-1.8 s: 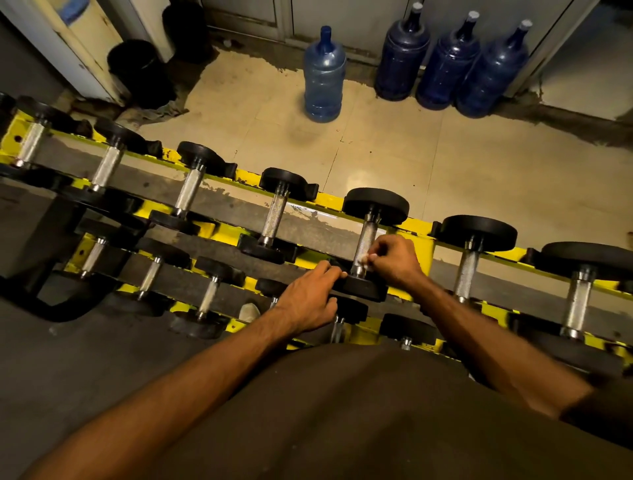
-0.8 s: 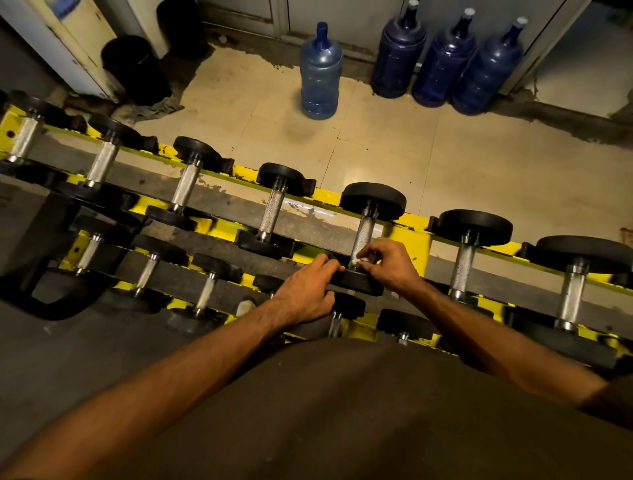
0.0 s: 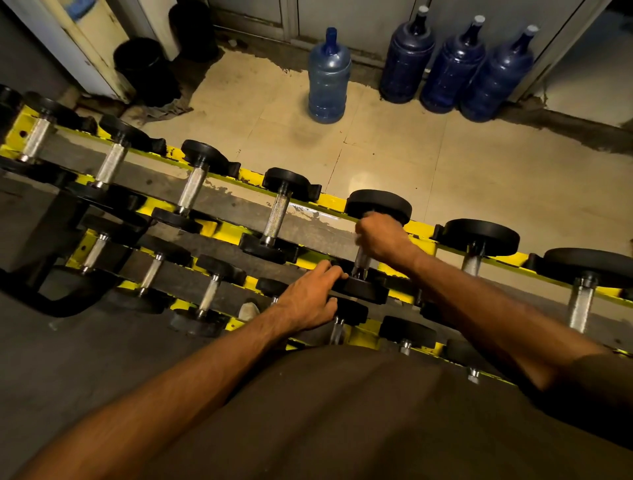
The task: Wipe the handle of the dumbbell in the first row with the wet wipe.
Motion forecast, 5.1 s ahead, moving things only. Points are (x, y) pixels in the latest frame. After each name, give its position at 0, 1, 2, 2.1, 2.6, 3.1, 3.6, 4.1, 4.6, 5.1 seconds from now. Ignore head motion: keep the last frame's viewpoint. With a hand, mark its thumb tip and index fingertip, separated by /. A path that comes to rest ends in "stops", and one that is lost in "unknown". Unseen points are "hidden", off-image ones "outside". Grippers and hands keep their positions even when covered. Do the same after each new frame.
right hand: (359, 239)/(362, 235) (375, 233)/(380, 227) (379, 233)/(373, 229) (380, 230)/(366, 225) (378, 229)/(373, 225) (377, 229)/(383, 226) (368, 235)/(370, 227) (356, 245)/(361, 238) (363, 241)/(361, 233) (351, 253)/(352, 247)

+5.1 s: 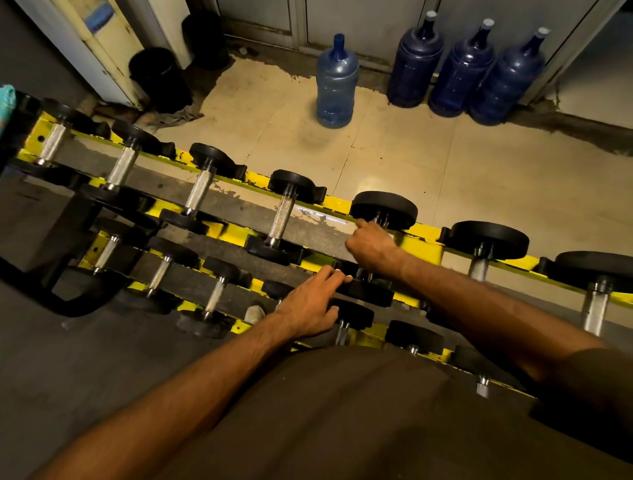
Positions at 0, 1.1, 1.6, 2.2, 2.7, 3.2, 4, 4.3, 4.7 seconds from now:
small white wet wipe: hidden (371, 271) (374, 268) (376, 264) (373, 274) hidden hidden hidden (381, 239)
right hand: (355, 255)/(357, 248) (370, 264)/(373, 261) (353, 254)/(357, 248) (376, 268)/(368, 263) (375, 278)/(374, 275) (345, 271)/(350, 268) (368, 246)/(368, 243) (358, 248)/(361, 242) (382, 237)/(385, 238)

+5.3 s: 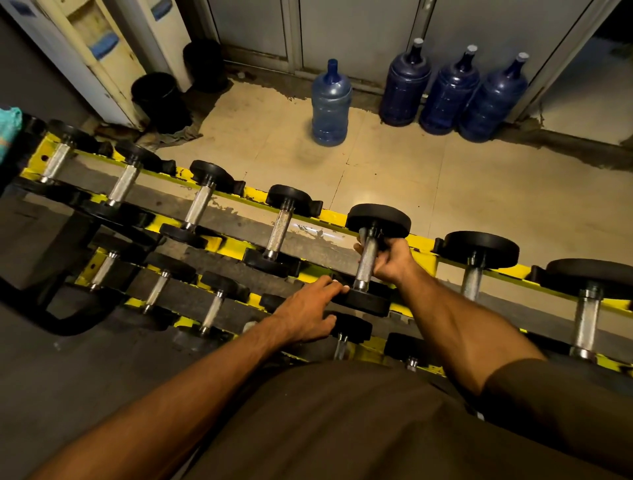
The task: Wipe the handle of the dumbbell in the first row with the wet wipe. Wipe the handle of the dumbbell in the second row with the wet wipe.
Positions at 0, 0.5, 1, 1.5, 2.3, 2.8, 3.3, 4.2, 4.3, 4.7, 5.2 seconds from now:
small white wet wipe: (362, 238) (377, 236) (367, 233) (367, 251) (368, 281) (400, 280) (467, 326) (468, 317) stops
left hand: (337, 313)/(346, 282) (338, 312)/(346, 280) (337, 314)/(344, 281) (336, 315)/(345, 285) (337, 327)/(344, 282) (347, 331)/(350, 317) (418, 364)/(427, 351) (458, 348)/(460, 318) (456, 350)/(458, 319) (447, 348)/(460, 319) (453, 340)/(456, 321)
right hand: (383, 240)/(371, 235) (373, 241)/(384, 233) (371, 243)/(373, 232) (342, 275)/(346, 268) (368, 289)/(373, 288) (398, 282)/(402, 281) (472, 331)/(478, 323) (474, 318)/(468, 311) (466, 315)/(461, 310) (452, 309)/(451, 303) (472, 316)/(474, 315)

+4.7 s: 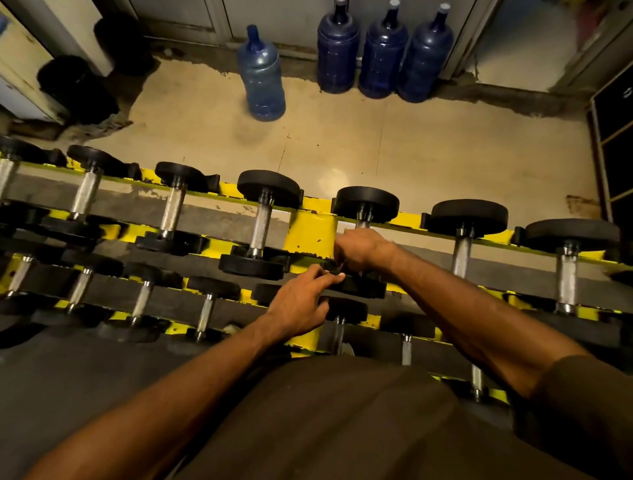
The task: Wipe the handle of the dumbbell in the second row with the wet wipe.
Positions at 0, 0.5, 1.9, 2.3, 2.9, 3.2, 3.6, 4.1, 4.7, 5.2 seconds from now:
small white wet wipe: (351, 267) (355, 266) (343, 267) (353, 265) (368, 263) (369, 248) stops
right hand: (339, 263)/(340, 259) (362, 268)/(363, 267) (348, 268)/(349, 265) (343, 251)/(343, 245) (369, 259)/(367, 257) (371, 246)/(365, 243) (349, 254)/(347, 248) (341, 253)/(339, 244) (371, 235)/(372, 232) (371, 232)/(364, 227)

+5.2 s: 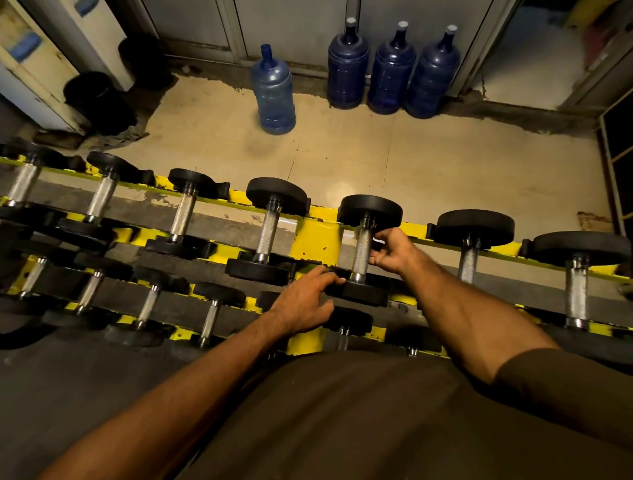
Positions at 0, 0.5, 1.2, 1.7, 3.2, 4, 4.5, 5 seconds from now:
small white wet wipe: (374, 251) hidden hidden hidden (370, 270) (373, 254) (371, 264) hidden
right hand: (375, 240)/(369, 235) (372, 232)/(370, 223) (362, 253)/(353, 239) (360, 264)/(353, 249) (377, 272)/(369, 268) (376, 257)/(368, 251) (373, 270)/(369, 265) (354, 251)/(355, 241)

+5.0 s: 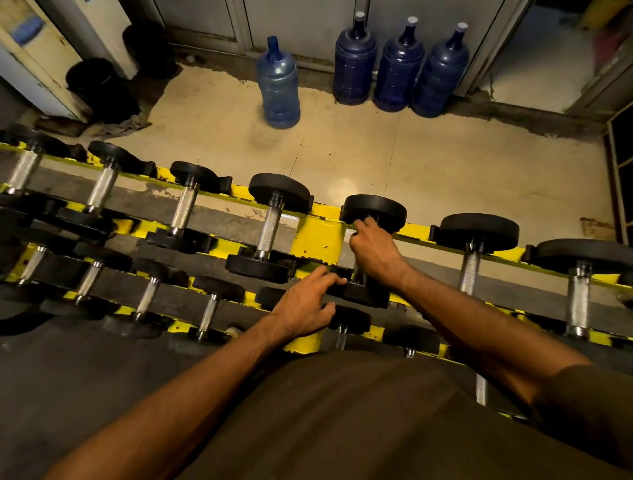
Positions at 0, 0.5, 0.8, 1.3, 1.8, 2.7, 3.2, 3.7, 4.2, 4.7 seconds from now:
small white wet wipe: hidden hidden hidden (374, 255) (373, 269) (370, 267) hidden hidden hidden (371, 281)
right hand: (356, 251)/(356, 241) (350, 256)/(356, 253) (354, 244)/(358, 240) (374, 252)/(374, 252) (377, 262)/(366, 252) (373, 266)/(373, 266) (358, 235)/(358, 233) (360, 256)/(359, 251) (344, 272)/(349, 270) (373, 283)/(369, 281)

